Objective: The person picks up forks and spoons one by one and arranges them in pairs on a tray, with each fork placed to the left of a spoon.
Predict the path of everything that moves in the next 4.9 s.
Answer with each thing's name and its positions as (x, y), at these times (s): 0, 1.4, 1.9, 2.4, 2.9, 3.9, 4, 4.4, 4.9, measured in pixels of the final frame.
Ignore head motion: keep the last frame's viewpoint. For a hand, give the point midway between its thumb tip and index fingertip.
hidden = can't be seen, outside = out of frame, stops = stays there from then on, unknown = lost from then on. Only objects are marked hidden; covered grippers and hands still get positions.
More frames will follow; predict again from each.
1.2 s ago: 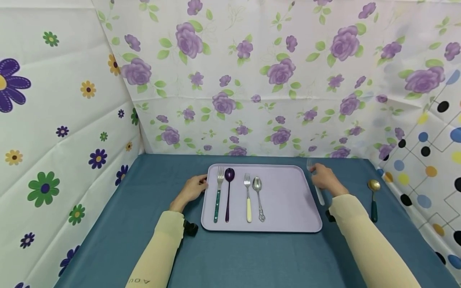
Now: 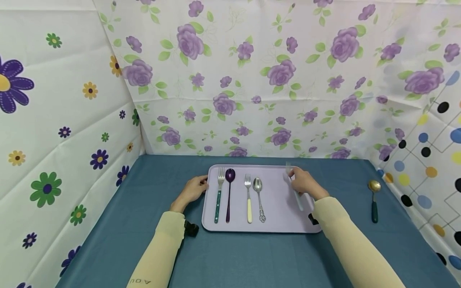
fork with light blue handle: (295, 187) (282, 196) (281, 197) stops
right hand: (288, 178) (276, 186) (275, 186) (273, 188) (273, 190) (284, 177) (285, 176) (299, 173) (314, 171)

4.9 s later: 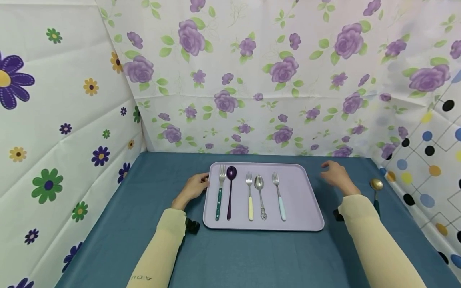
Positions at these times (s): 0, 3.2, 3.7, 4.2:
gold spoon with dark green handle: (376, 199) hidden hidden (354, 189)

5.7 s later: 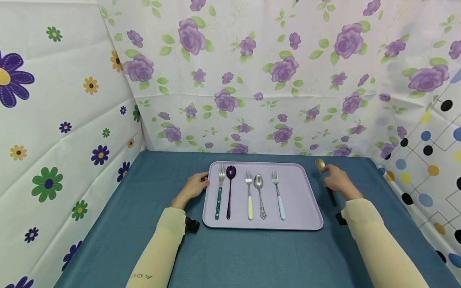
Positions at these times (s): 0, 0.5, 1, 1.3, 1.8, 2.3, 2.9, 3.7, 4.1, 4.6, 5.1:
gold spoon with dark green handle: (328, 182) (318, 183) (309, 187) (302, 190) (296, 193) (293, 195) (290, 197) stops
left hand: (207, 175) (207, 175) (207, 175) (207, 175) (207, 175) (207, 175) (207, 175) (207, 175) (207, 175) (206, 173) (229, 159)
right hand: (319, 176) (310, 176) (301, 180) (296, 183) (290, 186) (287, 189) (285, 191) (285, 190) (284, 190) (282, 183) (273, 164)

